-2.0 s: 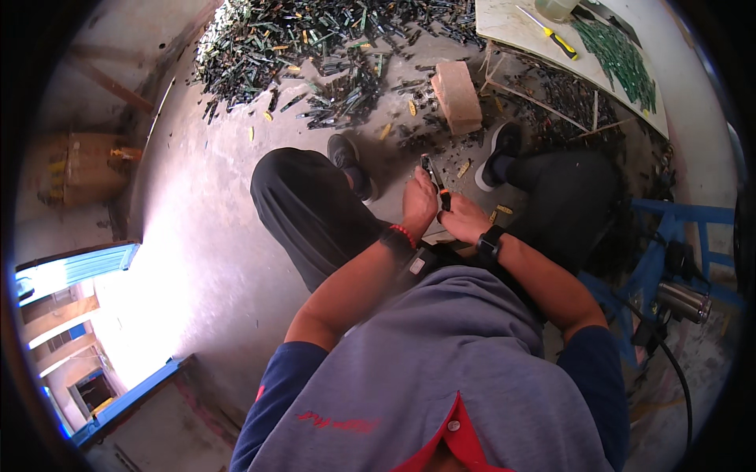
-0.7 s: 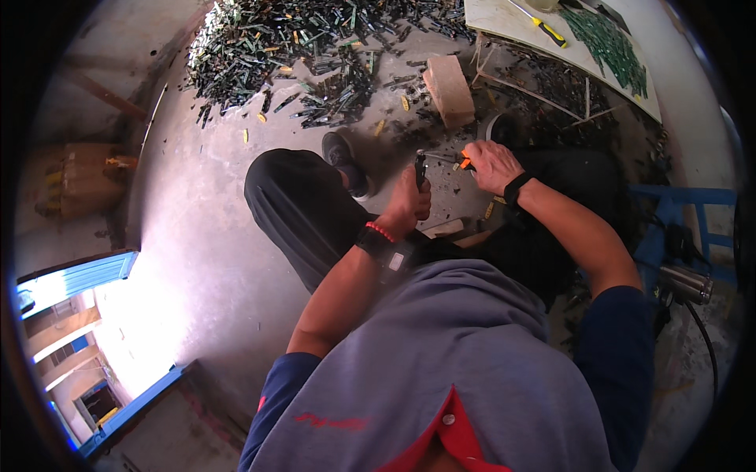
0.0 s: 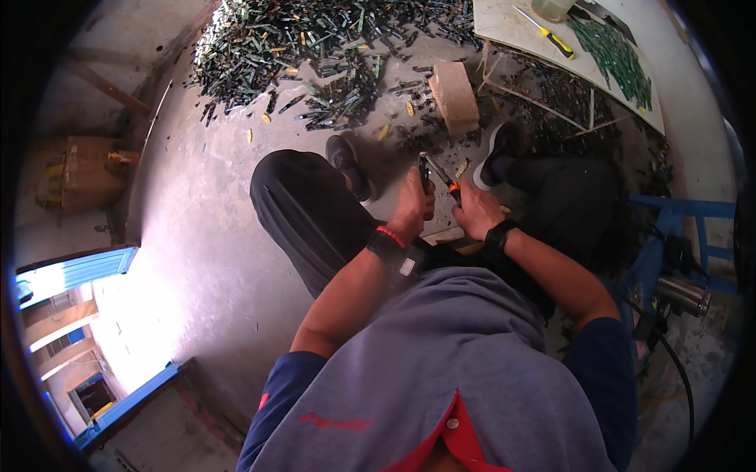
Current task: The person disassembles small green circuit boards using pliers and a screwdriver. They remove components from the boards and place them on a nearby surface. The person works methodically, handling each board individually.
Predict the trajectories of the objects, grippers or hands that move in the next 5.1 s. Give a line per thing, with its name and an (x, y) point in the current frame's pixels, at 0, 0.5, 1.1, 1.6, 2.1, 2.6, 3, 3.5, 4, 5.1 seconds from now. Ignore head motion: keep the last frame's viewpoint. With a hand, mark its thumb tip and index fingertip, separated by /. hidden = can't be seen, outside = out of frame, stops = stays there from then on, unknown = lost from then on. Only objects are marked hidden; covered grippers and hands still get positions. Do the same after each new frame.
orange and black pliers: (454, 188) (442, 189) (439, 190) (458, 179) (471, 174) (464, 193) (455, 189) (451, 189) (445, 190) (483, 164)
right hand: (458, 204)/(464, 192) (445, 211)/(452, 201) (434, 214)/(435, 206) (468, 189)/(468, 175) (481, 186)/(481, 171) (468, 212)/(471, 196) (461, 207)/(466, 194) (457, 208)/(463, 196) (445, 212)/(448, 206) (482, 178)/(483, 175)

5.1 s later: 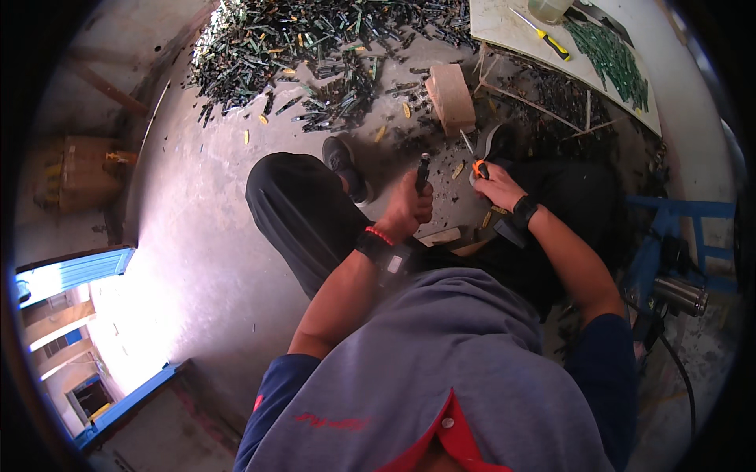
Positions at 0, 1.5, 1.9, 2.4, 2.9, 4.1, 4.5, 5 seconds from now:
orange and black pliers: (478, 165) (518, 30) (510, 20) stops
narrow black and green circuit board assembly: (422, 176) (447, 68) (449, 61) (442, 54) (438, 47) (462, 55) stops
left hand: (416, 168)/(421, 192) (439, 64)/(448, 79) (447, 57)/(457, 67) (439, 50)/(460, 60) (425, 39)/(456, 49) (444, 47)/(466, 71) (443, 53)/(458, 72) (445, 54)/(454, 73)
right hand: (477, 179)/(478, 176) (512, 38)/(528, 28) (455, 79)/(458, 46) (454, 86)/(448, 43) (450, 70)/(448, 34) (482, 40)/(467, 49) (482, 40)/(468, 39) (480, 46)/(466, 44)

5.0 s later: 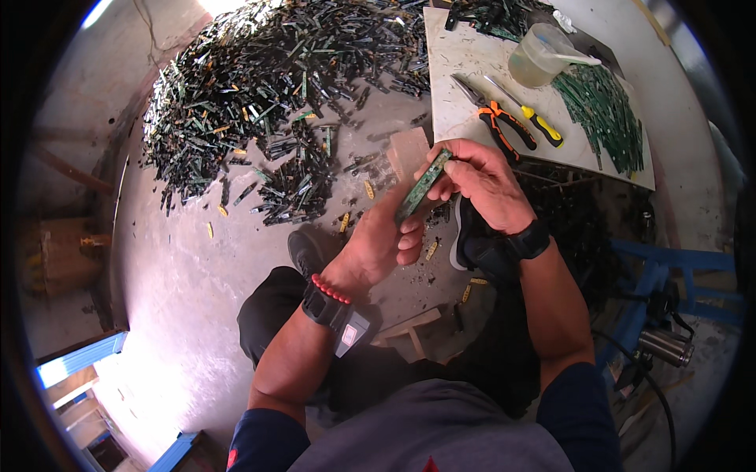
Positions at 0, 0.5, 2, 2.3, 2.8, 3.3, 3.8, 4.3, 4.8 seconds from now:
narrow black and green circuit board assembly: (423, 188) (418, 195) (412, 201) (417, 202) (423, 203) (422, 199) (420, 202) (417, 214) (419, 204)
thin green circuit board strip: (423, 186) (418, 194) (413, 199) (418, 201) (424, 201) (424, 197) (421, 200) (419, 212) (420, 202)
left hand: (401, 180)/(414, 215) (395, 192)/(399, 230) (384, 196)/(396, 243) (395, 200)/(414, 229) (406, 199)/(429, 203) (400, 194)/(420, 213) (398, 190)/(412, 230) (401, 203)/(421, 230) (388, 193)/(411, 226)
right hand: (447, 163)/(428, 159) (444, 173)/(423, 167) (431, 185)/(419, 181) (438, 190)/(419, 182) (445, 188)/(427, 182) (443, 181)/(426, 176) (443, 182)/(427, 177) (447, 188)/(428, 187) (442, 181)/(430, 179)

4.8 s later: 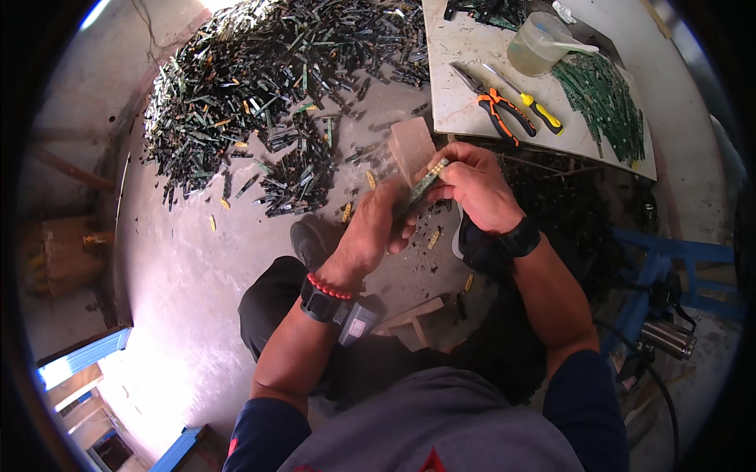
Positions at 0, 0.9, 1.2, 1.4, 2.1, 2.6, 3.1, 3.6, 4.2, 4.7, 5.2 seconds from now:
yellow-handled screwdriver: (526, 99) (526, 99) (526, 99) (526, 99) (526, 99) (525, 102) (545, 86) (484, 171) (471, 182) (465, 189) (465, 183)
narrow black and green circuit board assembly: (421, 190) (429, 150) (403, 149) (398, 146) (410, 153) (409, 152) (403, 151) (385, 147) (388, 149) (392, 154) hidden
thin green circuit board strip: (422, 188) (440, 150) (423, 153) (416, 150) (563, 118) hidden hidden hidden hidden hidden hidden
left hand: (389, 179)/(412, 212) (396, 125)/(420, 157) (380, 117)/(406, 139) (376, 119)/(403, 144) (392, 119)/(417, 143) (389, 117)/(416, 143) (377, 120)/(405, 141) (367, 122)/(392, 140) (375, 125)/(392, 132) (393, 143)/(384, 138) (370, 138)/(375, 143)
right hand: (444, 168)/(431, 166) (472, 158)/(472, 160) (432, 166)/(434, 163) (420, 168)/(424, 159) (542, 109)/(554, 99) (539, 107)/(546, 108) (547, 107)/(550, 104) (500, 182)/(498, 164) (495, 182)/(487, 189) (486, 193)/(471, 187) (480, 189)/(467, 183)

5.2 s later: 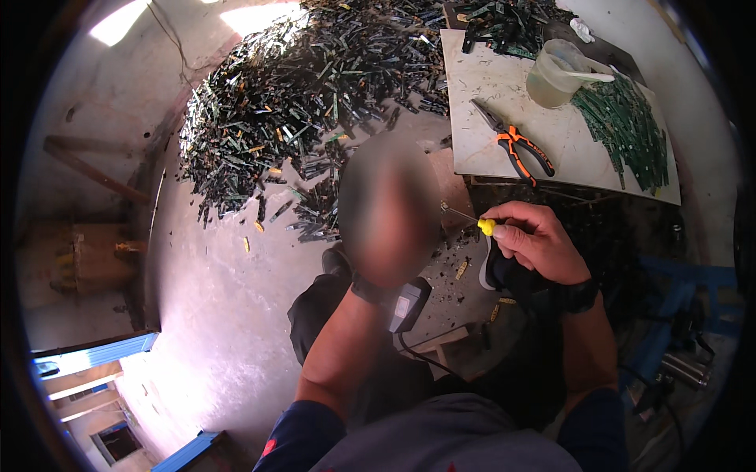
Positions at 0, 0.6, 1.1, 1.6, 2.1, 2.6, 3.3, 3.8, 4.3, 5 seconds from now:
yellow-handled screwdriver: (483, 224) (488, 220) (493, 221) (502, 220) (505, 219) (506, 219) (505, 218) (505, 217) (495, 221) (474, 216)
left hand: (392, 181)/(398, 184) (376, 174)/(395, 185) (373, 160)/(401, 177) (378, 155)/(405, 171) (376, 157)/(404, 170) (378, 159)/(406, 172) (379, 157)/(407, 171) (379, 156)/(409, 174) (374, 159)/(408, 173) (380, 159)/(411, 178)
right hand: (496, 232)/(485, 225) (503, 223)/(491, 221) (508, 223)/(496, 222) (518, 222)/(505, 222) stops

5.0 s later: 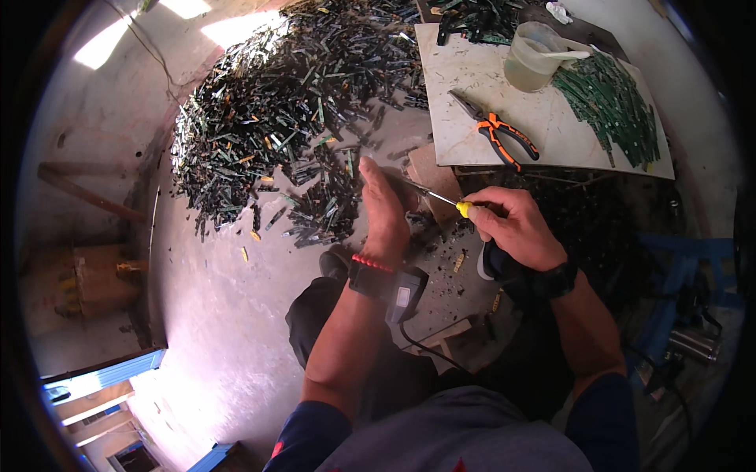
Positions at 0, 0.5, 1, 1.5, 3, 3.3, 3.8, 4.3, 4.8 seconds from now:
yellow-handled screwdriver: (461, 206) (453, 206) (449, 211) (439, 227) (426, 230) (424, 231) (431, 225) (411, 238) (419, 228)
narrow black and green circuit board assembly: (397, 182) (395, 185) (388, 188) (384, 197) (376, 191) (372, 192) (376, 188) (366, 198) (379, 196)
left hand: (363, 158)/(396, 175) (360, 159)/(394, 174) (360, 156)/(387, 175) (356, 160)/(377, 181) (346, 161)/(373, 177) (336, 164)/(365, 180) (332, 158)/(366, 171) (317, 165)/(355, 176) (327, 164)/(359, 173)
right hand: (472, 210)/(465, 207) (464, 216)/(460, 198) (464, 222)/(457, 206) (454, 232)/(439, 227) (435, 238)/(423, 225) (438, 230)/(422, 229) (439, 240)/(436, 216) (422, 243)/(404, 232) (425, 239)/(413, 223)

